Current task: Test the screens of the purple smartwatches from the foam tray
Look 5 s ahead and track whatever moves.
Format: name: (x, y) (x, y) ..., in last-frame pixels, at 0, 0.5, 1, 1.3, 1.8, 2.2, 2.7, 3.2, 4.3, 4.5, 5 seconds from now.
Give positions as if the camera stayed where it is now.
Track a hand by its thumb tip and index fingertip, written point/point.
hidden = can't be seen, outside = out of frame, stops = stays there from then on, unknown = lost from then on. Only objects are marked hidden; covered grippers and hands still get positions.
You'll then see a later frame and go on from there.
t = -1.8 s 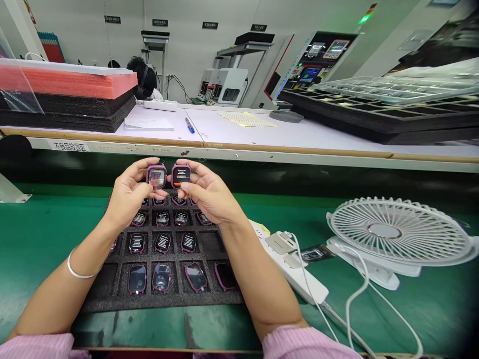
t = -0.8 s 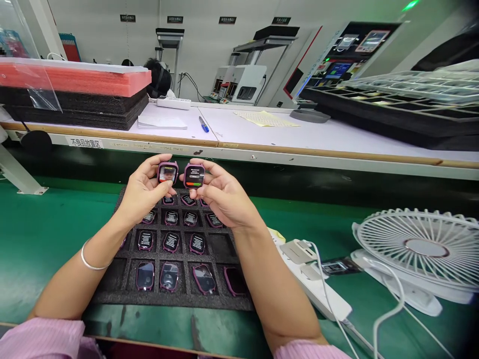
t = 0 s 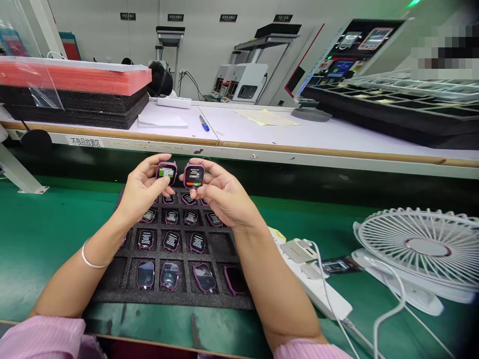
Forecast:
purple smartwatch: (167, 173) (163, 169) (159, 167) (159, 168) (150, 154) (136, 25) outside (153, 150) (157, 167) stops
purple smartwatch: (194, 177) (194, 176) (194, 177) (194, 177) (198, 175) (204, 173) (209, 171) (207, 171) (200, 174) stops
left hand: (174, 180)/(170, 157) (166, 177)/(166, 153) (160, 173)/(160, 152) (162, 172)/(160, 153) (154, 161)/(151, 134) (129, 23)/outside outside (166, 161)/(155, 129) (168, 179)/(158, 151) stops
right hand: (194, 190)/(189, 163) (194, 190)/(188, 162) (192, 188)/(187, 163) (192, 189)/(188, 164) (196, 186)/(191, 162) (202, 186)/(195, 159) (208, 185)/(200, 157) (207, 184)/(201, 155) (198, 187)/(195, 160) (197, 183)/(193, 161) (196, 180)/(194, 163)

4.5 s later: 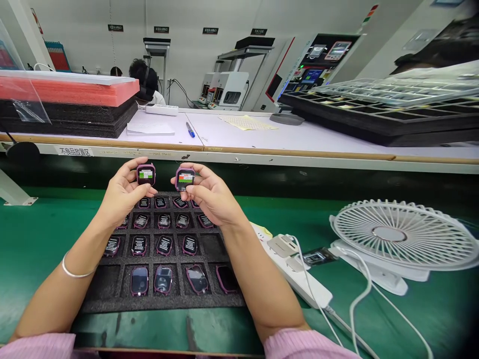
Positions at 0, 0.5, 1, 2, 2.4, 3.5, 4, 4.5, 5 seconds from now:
right hand: (184, 188)/(180, 167) (182, 185)/(181, 169) (186, 176)/(181, 170) (181, 191)/(180, 167) (181, 187)/(179, 167) (180, 192)/(183, 168) (180, 186)/(185, 170) (182, 183)/(185, 170) (181, 190)/(186, 170)

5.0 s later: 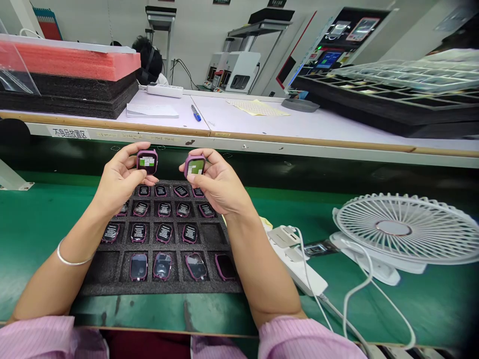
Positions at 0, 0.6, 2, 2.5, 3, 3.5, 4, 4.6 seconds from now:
purple smartwatch: (195, 167) (193, 168) (189, 167) (187, 166) (185, 169) (187, 166) (187, 169) (188, 170)
right hand: (185, 177)/(190, 155) (185, 171)/(189, 155) (187, 172)/(184, 153) (185, 177)/(183, 152) (183, 178)/(180, 154) (186, 164)/(181, 154) stops

